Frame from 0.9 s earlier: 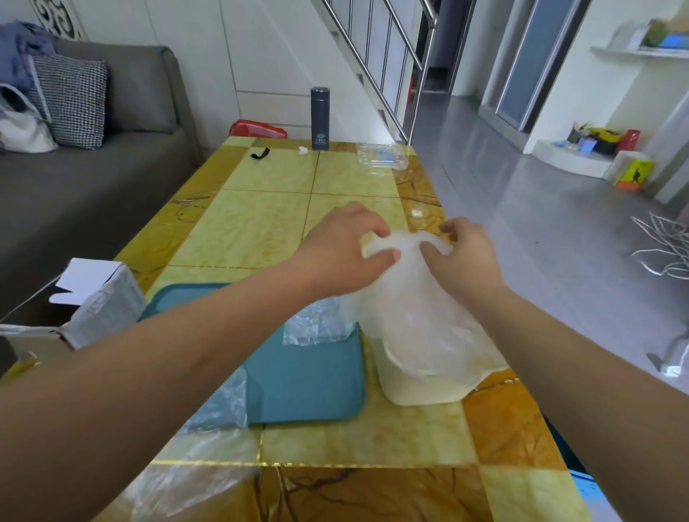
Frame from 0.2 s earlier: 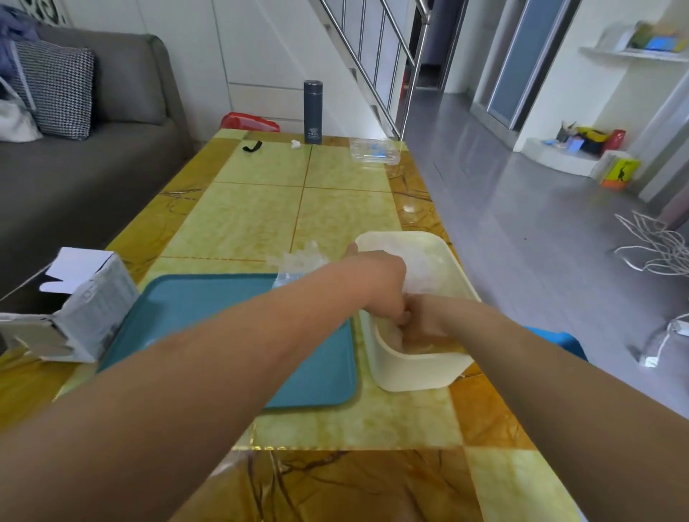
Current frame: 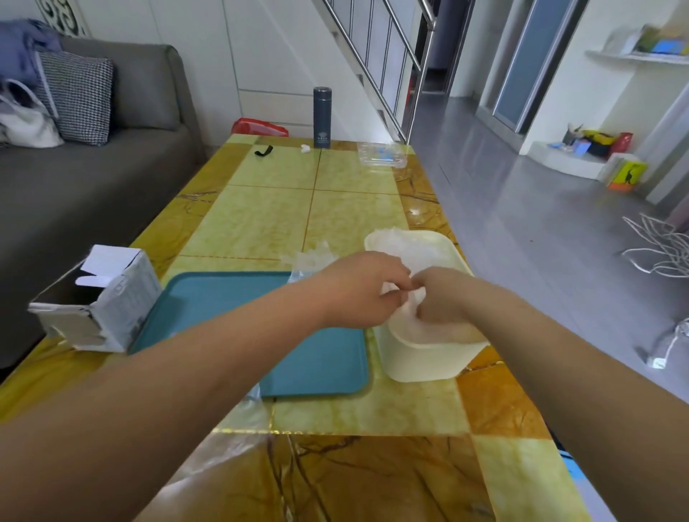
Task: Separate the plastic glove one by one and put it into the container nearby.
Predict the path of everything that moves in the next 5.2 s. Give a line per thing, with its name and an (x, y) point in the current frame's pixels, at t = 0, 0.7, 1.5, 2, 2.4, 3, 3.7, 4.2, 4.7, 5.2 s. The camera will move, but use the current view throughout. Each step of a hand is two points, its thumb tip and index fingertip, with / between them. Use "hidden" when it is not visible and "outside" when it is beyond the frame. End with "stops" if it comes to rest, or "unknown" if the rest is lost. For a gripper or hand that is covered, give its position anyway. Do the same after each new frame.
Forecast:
clear plastic glove: (231, 430) (152, 386) (300, 396) (271, 407) (273, 428) (445, 335) (427, 286) (422, 272) (406, 293) (406, 293)
clear plastic glove: (310, 263) (310, 263) (327, 291) (307, 311) (295, 314) (320, 330) (320, 330) (320, 330) (314, 318) (336, 311)
left hand: (403, 292)/(405, 295) (232, 408)/(240, 408) (307, 321)/(313, 302) (273, 290)/(270, 301) (342, 260)/(322, 251) (385, 236)/(392, 246) (397, 247)/(373, 257) (395, 268)/(398, 275) (315, 353)/(307, 359) (364, 230)/(360, 235)
right hand: (419, 310)/(411, 293) (292, 384)/(264, 362) (311, 368)/(320, 382) (293, 349)/(297, 362) (293, 348)/(306, 353) (452, 223)/(440, 257) (426, 225)/(440, 198) (391, 322)/(379, 302) (414, 286)/(394, 260) (373, 271)/(396, 278)

